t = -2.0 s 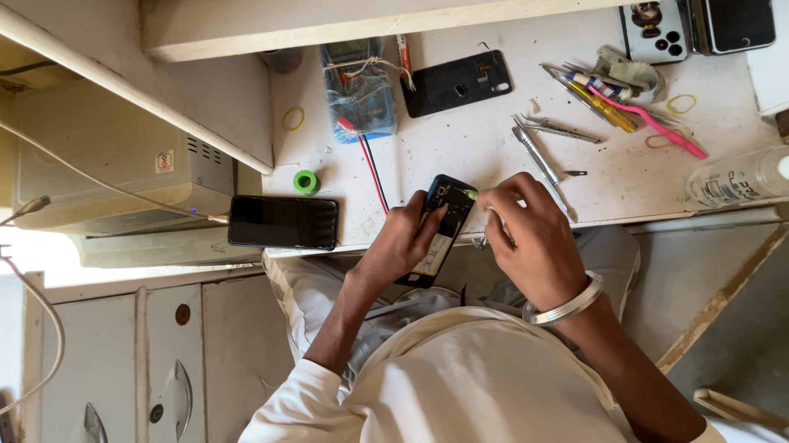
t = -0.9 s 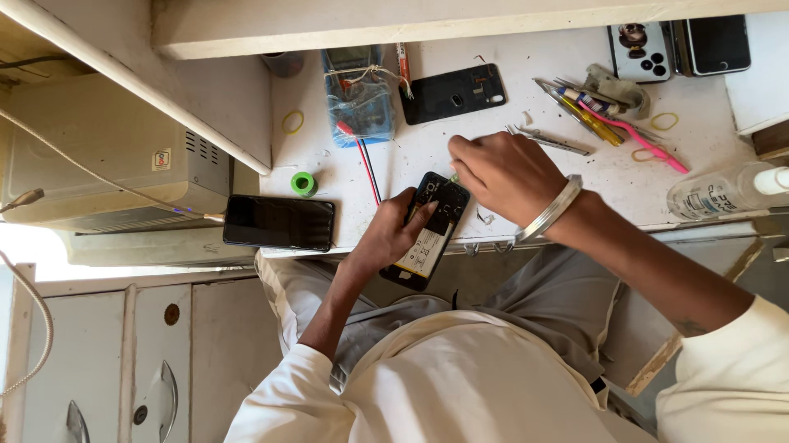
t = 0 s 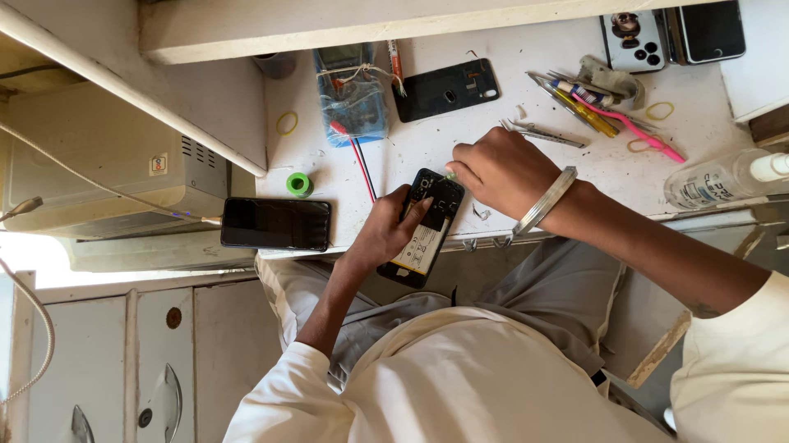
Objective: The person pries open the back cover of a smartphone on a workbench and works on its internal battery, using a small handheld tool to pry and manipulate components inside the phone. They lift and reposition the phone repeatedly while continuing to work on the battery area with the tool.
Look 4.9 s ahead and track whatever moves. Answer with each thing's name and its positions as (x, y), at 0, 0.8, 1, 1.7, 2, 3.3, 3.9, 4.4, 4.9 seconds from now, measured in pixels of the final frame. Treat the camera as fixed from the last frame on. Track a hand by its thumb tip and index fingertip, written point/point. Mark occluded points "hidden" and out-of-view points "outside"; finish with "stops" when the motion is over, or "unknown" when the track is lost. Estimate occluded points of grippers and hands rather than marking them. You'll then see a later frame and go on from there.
opened smartphone with exposed battery: (422, 229) (432, 225) (430, 225) (431, 227) (433, 226) (422, 209) stops
green precision screwdriver: (451, 174) (450, 167) (445, 165) (444, 167) (449, 166) hidden hidden hidden (463, 158)
left hand: (428, 203)/(419, 209) (437, 193)/(421, 210) (437, 193)/(425, 210) (438, 195)/(426, 211) (442, 197)/(425, 207) (473, 164)/(456, 155) (470, 161)/(454, 156) (470, 163)/(452, 157) (461, 175)/(461, 155)
right hand: (447, 168)/(463, 172) (443, 146)/(459, 150) (454, 164)/(442, 158) (452, 170)/(442, 170) (438, 149)/(465, 159) (448, 144)/(492, 168) (453, 153)/(467, 147) (458, 160)/(455, 155) (461, 151)/(468, 148)

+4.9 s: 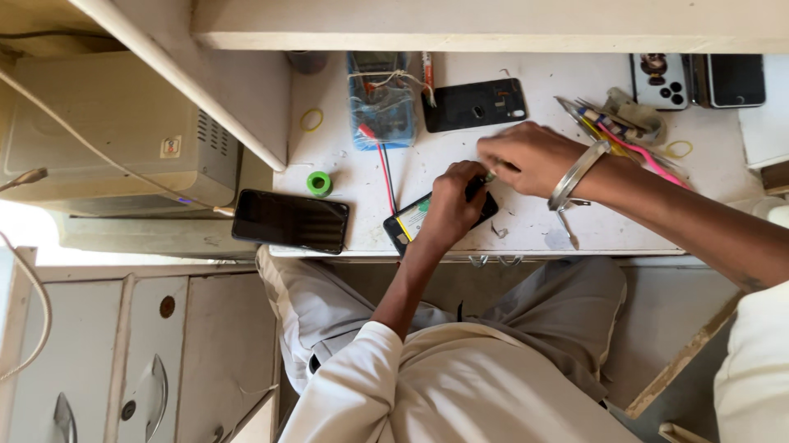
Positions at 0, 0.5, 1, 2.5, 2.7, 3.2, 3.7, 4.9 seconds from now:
left hand: (483, 192)/(487, 172) (458, 194)/(483, 147) (450, 162)/(453, 133) (441, 162)/(453, 135) (441, 163)/(454, 135) (441, 163)/(456, 136) stops
right hand: (490, 169)/(497, 166) (491, 176)/(493, 168) (498, 159)/(516, 172) (488, 162)/(499, 159) (492, 170)/(488, 161) (495, 160)/(511, 159) (504, 173)/(502, 171) (494, 173)/(488, 170)

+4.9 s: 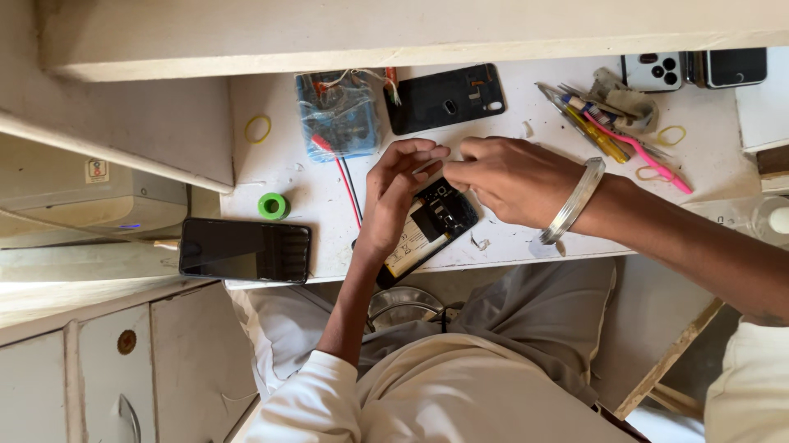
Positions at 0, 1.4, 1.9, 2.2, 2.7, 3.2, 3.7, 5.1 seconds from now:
opened smartphone with exposed battery: (420, 231) (433, 195) (430, 195) (428, 184) (437, 180) (440, 209) (448, 242) (426, 230)
green precision screwdriver: hidden (467, 181) (475, 178) (521, 178) (525, 236) (507, 258) (494, 283) (509, 246)
left hand: (414, 177)/(432, 146) (414, 180)/(431, 149) (413, 184)/(431, 150) (413, 185)/(431, 150) (415, 184)/(433, 151) (419, 185)/(434, 154) (466, 210)/(454, 171) (370, 277)/(368, 278)
right hand: (471, 188)/(464, 185) (472, 183)/(473, 172) (512, 181)/(506, 194) (548, 188)/(537, 199) (531, 248)/(524, 233) (506, 278)/(507, 258) (499, 311)/(501, 299) (506, 271)/(516, 254)

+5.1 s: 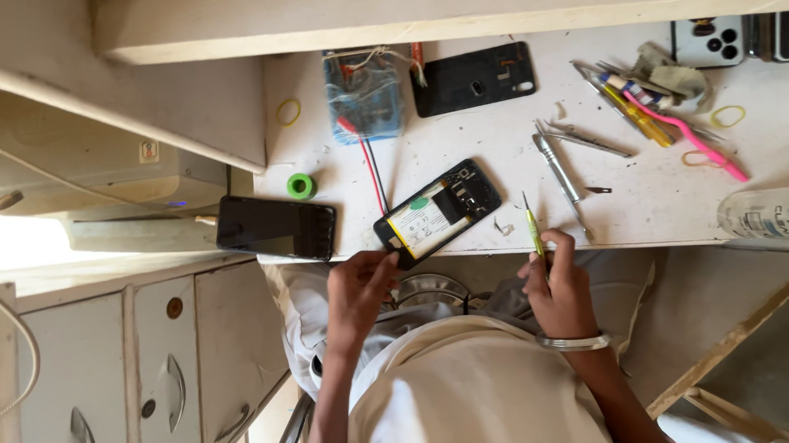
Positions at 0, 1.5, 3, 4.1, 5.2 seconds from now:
opened smartphone with exposed battery: (438, 213) (438, 213) (438, 213) (492, 187) (561, 373)
green precision screwdriver: (535, 231) (486, 239) (486, 238) (557, 215) (566, 203)
left hand: (391, 257)/(390, 258) (440, 288)/(440, 236) (449, 298)/(444, 246) (477, 231)/(442, 177) (484, 323)/(473, 295)
right hand: (531, 256)/(542, 240) (487, 247)/(480, 231) (490, 247)/(484, 231) (553, 229)/(564, 224) (560, 289)/(550, 256)

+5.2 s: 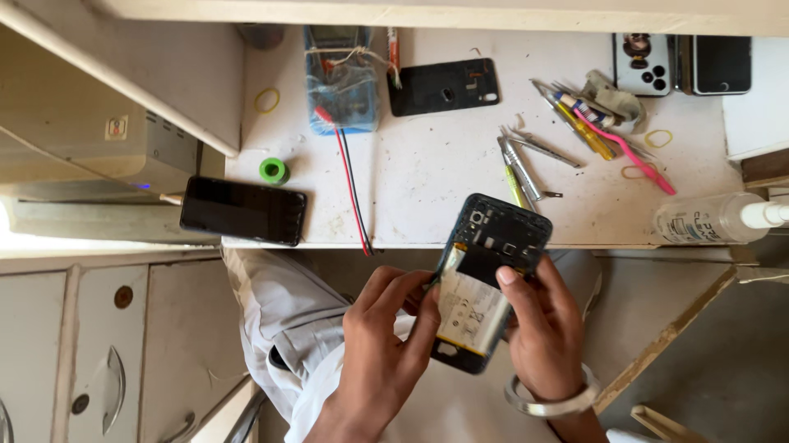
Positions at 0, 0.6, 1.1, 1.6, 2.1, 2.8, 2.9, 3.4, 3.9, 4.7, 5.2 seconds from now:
opened smartphone with exposed battery: (487, 284) (495, 323) (499, 339) (502, 339) (495, 342) (487, 338) (475, 329) (420, 262) (441, 232) (447, 213) (442, 218)
metal tweezers: (545, 149) (545, 149) (545, 149) (545, 149) (545, 149) (545, 149) (545, 149) (545, 149) (566, 119) (555, 212) (546, 222)
left hand: (439, 299)/(430, 275) (449, 323)/(443, 306) (439, 336)/(440, 312) (439, 335)/(432, 312) (434, 334)/(426, 323) (379, 292)/(371, 304) (413, 300)/(402, 276) (415, 248)/(438, 257) (431, 212)/(463, 218) (461, 194)/(473, 191) (450, 207)/(464, 202)
right hand: (510, 273)/(503, 245) (532, 310)/(524, 271) (532, 324)/(527, 281) (524, 327)/(518, 284) (515, 328)/(505, 298) (516, 320)/(509, 290) (500, 314)/(495, 280) (552, 175)/(562, 154) (574, 144)/(578, 133) (571, 211)/(554, 226) (545, 236)/(553, 237)

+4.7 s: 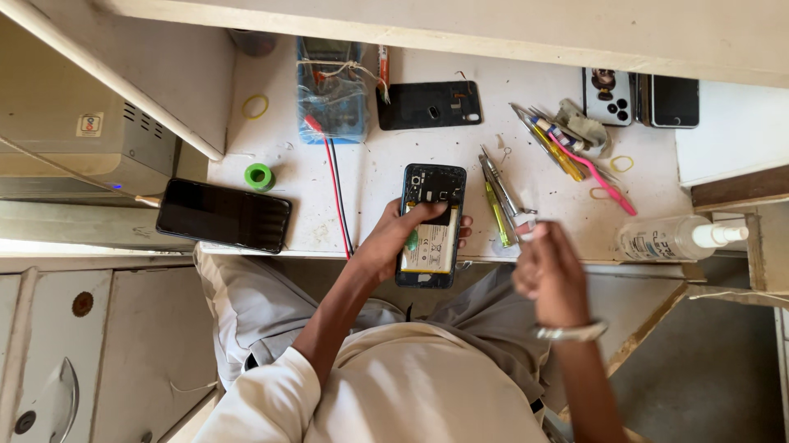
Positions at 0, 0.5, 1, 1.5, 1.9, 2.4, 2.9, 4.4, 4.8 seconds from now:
metal tweezers: (530, 229) (523, 238) (562, 187) (564, 207) stops
thin metal pry blade: hidden hidden hidden hidden hidden (474, 241) (443, 228) (451, 202) (459, 216)
crumpled grey cloth: (582, 127) (582, 127) (582, 127) (591, 111) (631, 103) (566, 128) stops
left hand: (443, 209)/(454, 206) (432, 221)/(446, 216) (436, 219)/(449, 217) (438, 215)/(450, 213) (438, 215)/(451, 212) (434, 220)/(448, 215) (427, 220)/(433, 213) (433, 221)/(443, 218) (435, 221)/(441, 221)
right hand: (545, 229)/(528, 242) (520, 251)/(527, 253) (575, 154)/(577, 153) (535, 113)/(537, 114) (571, 81)/(570, 71) (476, 253)/(481, 233) (448, 237)/(451, 220) (451, 209)/(451, 198) (460, 209)/(457, 203)

